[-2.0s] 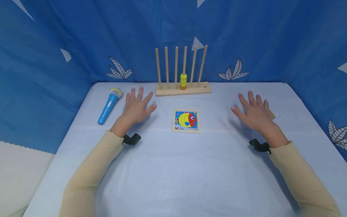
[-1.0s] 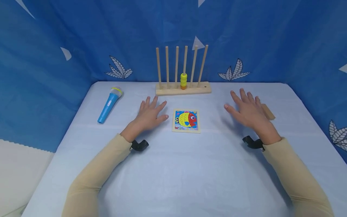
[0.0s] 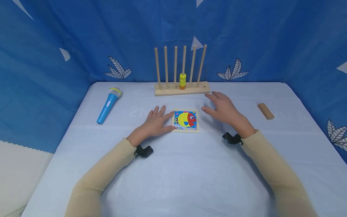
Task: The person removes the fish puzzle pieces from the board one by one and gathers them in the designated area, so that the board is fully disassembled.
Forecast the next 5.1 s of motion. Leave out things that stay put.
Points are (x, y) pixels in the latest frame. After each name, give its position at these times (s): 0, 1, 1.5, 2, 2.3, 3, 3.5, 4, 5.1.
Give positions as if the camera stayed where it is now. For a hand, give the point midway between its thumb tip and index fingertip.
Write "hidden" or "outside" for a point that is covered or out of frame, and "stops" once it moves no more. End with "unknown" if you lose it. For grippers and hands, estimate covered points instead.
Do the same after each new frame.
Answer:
blue corner puzzle piece: (178, 114) (178, 114) (179, 114) (179, 114) (179, 114) (179, 114) (180, 113) (179, 112) (210, 106)
right hand: (205, 102) (176, 115) (176, 116) (177, 116) (176, 115) (176, 116) (177, 115) (175, 113) (209, 104)

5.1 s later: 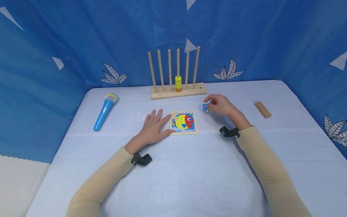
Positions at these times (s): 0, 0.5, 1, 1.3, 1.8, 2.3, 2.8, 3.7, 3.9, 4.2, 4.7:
right hand: (205, 105) (206, 108) (206, 109) (206, 107) (206, 109) (203, 104) (183, 106) (180, 117) stops

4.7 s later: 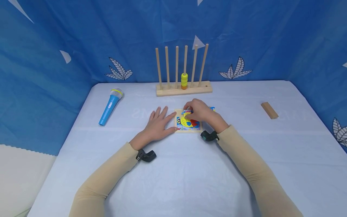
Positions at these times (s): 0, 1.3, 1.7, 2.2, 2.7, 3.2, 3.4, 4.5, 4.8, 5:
yellow and blue puzzle piece with fish back: (186, 113) (186, 113) (204, 104) (220, 107) stops
right hand: (184, 114) (186, 110) (205, 102) (222, 105) (221, 106) (221, 107) (221, 107) (221, 106) (221, 104) (213, 104)

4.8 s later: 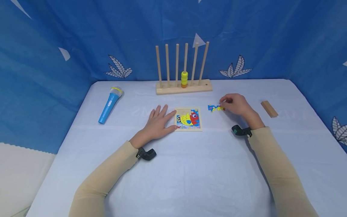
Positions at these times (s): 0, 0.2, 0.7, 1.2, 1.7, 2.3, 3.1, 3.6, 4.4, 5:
red and blue puzzle piece with fish eye: (195, 113) (195, 113) (195, 113) (194, 112) (194, 112) (195, 111) (194, 110) (194, 110) (222, 103) (233, 105)
right hand: (221, 103) (213, 102) (192, 109) (193, 114) (193, 114) (192, 113) (192, 112) (193, 111) (221, 103) (234, 104)

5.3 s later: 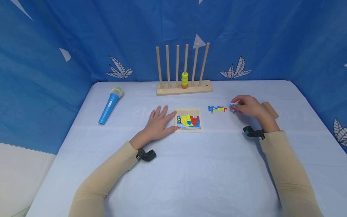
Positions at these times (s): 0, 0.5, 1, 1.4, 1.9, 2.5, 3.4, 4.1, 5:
right hand: (233, 105) (230, 107) (230, 107) (231, 107) (231, 107) (232, 105) (182, 112) (179, 121) (178, 121)

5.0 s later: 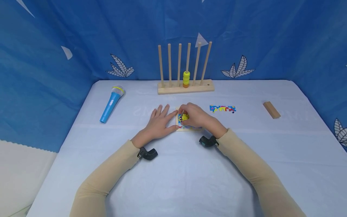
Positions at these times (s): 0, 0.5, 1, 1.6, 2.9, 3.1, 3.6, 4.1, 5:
blue and yellow puzzle piece with fish tail: (182, 118) (182, 118) (182, 119) (182, 118) (195, 107) (206, 105) (213, 114) stops
right hand: (180, 120) (180, 120) (182, 118) (182, 117) (196, 106) (207, 105) (214, 113) (215, 115) (215, 116)

